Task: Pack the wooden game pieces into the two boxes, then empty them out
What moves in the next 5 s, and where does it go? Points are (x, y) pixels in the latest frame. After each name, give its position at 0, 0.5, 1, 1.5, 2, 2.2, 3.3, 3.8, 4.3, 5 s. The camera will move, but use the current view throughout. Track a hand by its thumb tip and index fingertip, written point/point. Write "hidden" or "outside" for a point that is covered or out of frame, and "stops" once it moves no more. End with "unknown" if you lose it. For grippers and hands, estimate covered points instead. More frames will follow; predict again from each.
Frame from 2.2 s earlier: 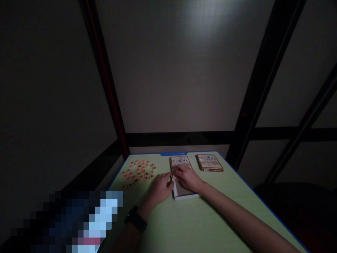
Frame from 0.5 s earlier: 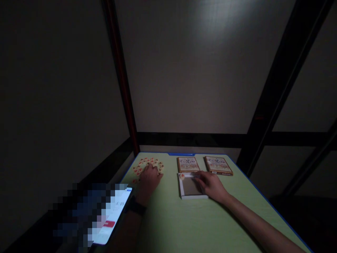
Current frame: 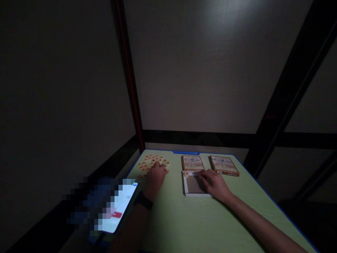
left hand: (166, 171)/(163, 170) (163, 173)/(163, 172) (161, 171)/(162, 172) (162, 172)/(159, 169) (162, 171)/(156, 167) (162, 171)/(157, 167) unknown

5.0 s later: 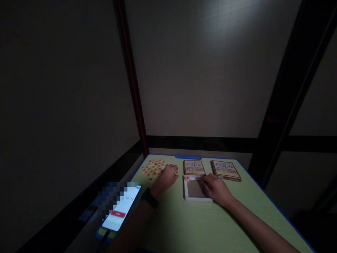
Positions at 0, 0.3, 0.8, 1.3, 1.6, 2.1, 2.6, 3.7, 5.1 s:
round wooden game piece: hidden hidden hidden hidden hidden hidden hidden (154, 158) (188, 173)
left hand: (175, 174)/(177, 174) (177, 179)/(175, 177) (147, 164)/(150, 165) (153, 161)/(155, 160) (160, 161)/(162, 160) (161, 161)/(162, 160) (150, 161)/(153, 160) (153, 160)/(155, 159) (194, 176)/(189, 172)
right hand: (203, 182)/(199, 183) (203, 181)/(200, 182) (203, 182)/(199, 182) (203, 181)/(200, 182) (204, 181)/(200, 182) (204, 181)/(200, 182) (203, 181)/(199, 182) (205, 180)/(201, 182) (202, 178)/(196, 169)

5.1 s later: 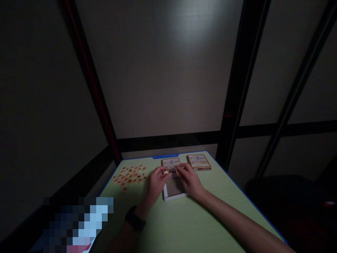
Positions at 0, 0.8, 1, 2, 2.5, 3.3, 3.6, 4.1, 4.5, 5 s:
round wooden game piece: (166, 172) (174, 176) (175, 176) (176, 175) (175, 177) (175, 177) (171, 177) stops
left hand: (172, 174)/(168, 171) (175, 174)/(176, 173) (176, 174)/(178, 175) (176, 174)/(174, 173) (177, 175)/(174, 174) (166, 179)/(167, 173) (166, 181)/(168, 175) stops
right hand: (180, 174)/(174, 167) (175, 178)/(173, 174) (175, 179)/(174, 175) (176, 178)/(175, 175) (175, 180)/(173, 175) (174, 180)/(176, 178) (172, 179)/(173, 178) (173, 179)/(171, 177) (172, 180)/(172, 177) (173, 180)/(169, 176)

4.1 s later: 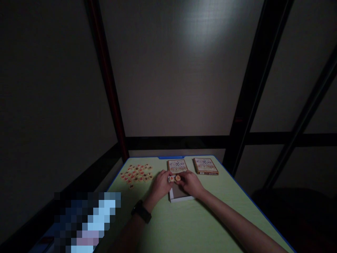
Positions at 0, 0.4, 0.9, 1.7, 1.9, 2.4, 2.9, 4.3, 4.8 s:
left hand: (170, 181)/(172, 178) (171, 182)/(173, 178) (172, 182)/(174, 179) (171, 182)/(174, 178) (171, 182)/(174, 178) (171, 183)/(173, 178) (171, 183)/(172, 177) (123, 182)/(128, 178) (122, 178)/(127, 175)
right hand: (178, 181)/(176, 179) (177, 181)/(177, 179) (178, 182)/(174, 178) (178, 183)/(173, 177) (179, 183)/(174, 176) (179, 183)/(174, 177) (182, 183)/(176, 175) (183, 176)/(180, 176) (184, 176)/(180, 176)

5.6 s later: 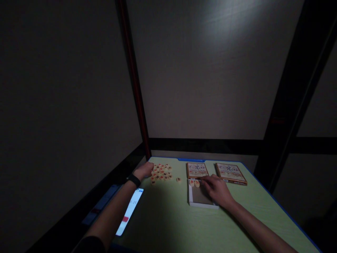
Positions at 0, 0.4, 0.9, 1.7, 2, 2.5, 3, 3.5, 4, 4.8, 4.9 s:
round wooden game piece: hidden (172, 167) (196, 176) (192, 175) (194, 178) hidden hidden hidden hidden hidden hidden
round wooden game piece: hidden hidden (202, 179) (204, 177) (199, 179) (197, 179) (198, 183) (192, 188) (193, 186) (193, 187) (193, 184)
left hand: (149, 174)/(152, 173) (170, 169)/(172, 170) (200, 180)/(198, 174) (194, 176)/(193, 172) (198, 180)/(195, 176) (198, 181)/(197, 178) (199, 181)/(198, 177) (185, 179)/(191, 177) (186, 181)/(193, 179) (188, 181)/(193, 179) (189, 182)/(193, 179)
right hand: (203, 181)/(199, 180) (201, 181)/(197, 175) (201, 180)/(197, 174) (202, 177)/(201, 174) (199, 180)/(197, 179) (199, 183)/(193, 178) (198, 186)/(193, 178) (196, 191)/(191, 188) (193, 189)/(191, 185) (195, 191)/(190, 186) (198, 189)/(192, 182)

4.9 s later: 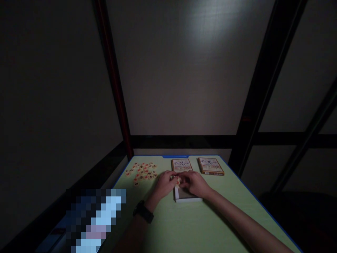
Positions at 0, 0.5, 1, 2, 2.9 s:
round wooden game piece: (178, 181) (178, 182) (178, 183) (175, 177) (155, 181)
left hand: (174, 179)/(179, 175) (176, 188)/(180, 176) (177, 187)/(178, 180) (173, 181)/(171, 179) (156, 185)/(152, 183)
right hand: (183, 185)/(178, 178) (186, 182)/(182, 179) (187, 183)/(183, 178) (189, 177)/(186, 177) (191, 175)/(188, 175)

